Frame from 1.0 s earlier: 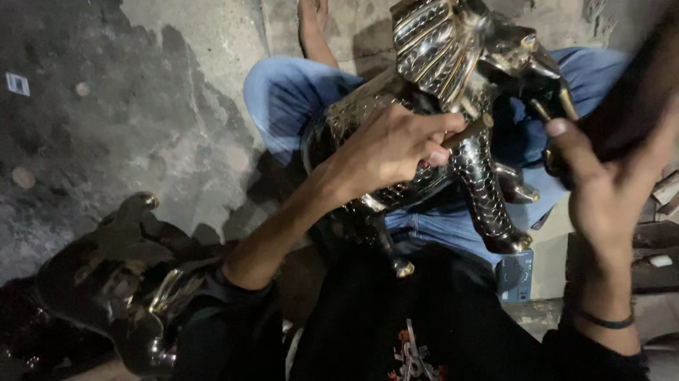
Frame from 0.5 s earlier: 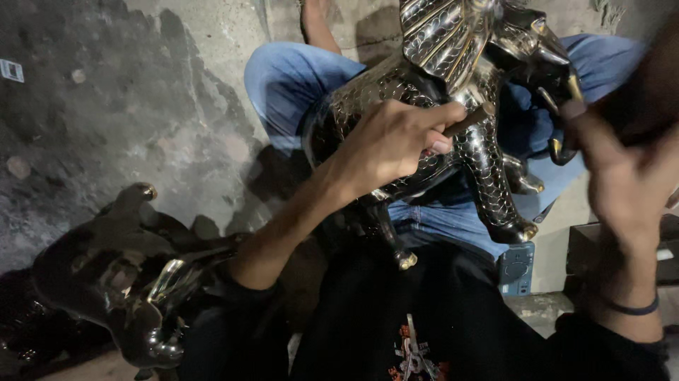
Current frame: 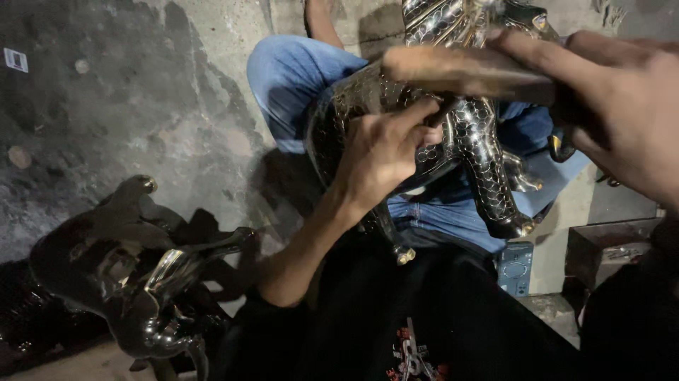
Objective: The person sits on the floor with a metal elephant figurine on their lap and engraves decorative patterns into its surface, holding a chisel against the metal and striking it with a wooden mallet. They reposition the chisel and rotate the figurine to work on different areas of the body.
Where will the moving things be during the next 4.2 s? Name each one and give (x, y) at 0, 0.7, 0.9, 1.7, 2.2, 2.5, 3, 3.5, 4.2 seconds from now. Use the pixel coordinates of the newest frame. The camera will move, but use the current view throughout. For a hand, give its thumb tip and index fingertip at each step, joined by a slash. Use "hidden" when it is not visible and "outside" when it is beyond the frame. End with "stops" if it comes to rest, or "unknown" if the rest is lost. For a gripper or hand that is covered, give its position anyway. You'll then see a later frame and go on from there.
metal chisel: (438, 114) (402, 142) (400, 121) (433, 90) (434, 94) (426, 106) (424, 116) (449, 107) (449, 99)
wooden mallet: (493, 76) (465, 111) (581, 58) (617, 54) (492, 30) (482, 71) (479, 84) (547, 75) (570, 111)
left hand: (428, 128)/(439, 109) (399, 143)/(408, 128) (407, 123)/(410, 116) (425, 97)/(438, 84) (430, 111)/(430, 98) (424, 114)/(420, 112) (416, 121)/(416, 111) (426, 120)/(442, 93) (449, 107)/(461, 92)
right hand: (568, 119)/(535, 50) (554, 110)/(481, 71) (568, 112)/(556, 91) (576, 87)/(568, 70) (536, 74)/(499, 41) (547, 95)/(513, 36) (550, 114)/(522, 48) (576, 130)/(553, 64) (542, 154)/(573, 96)

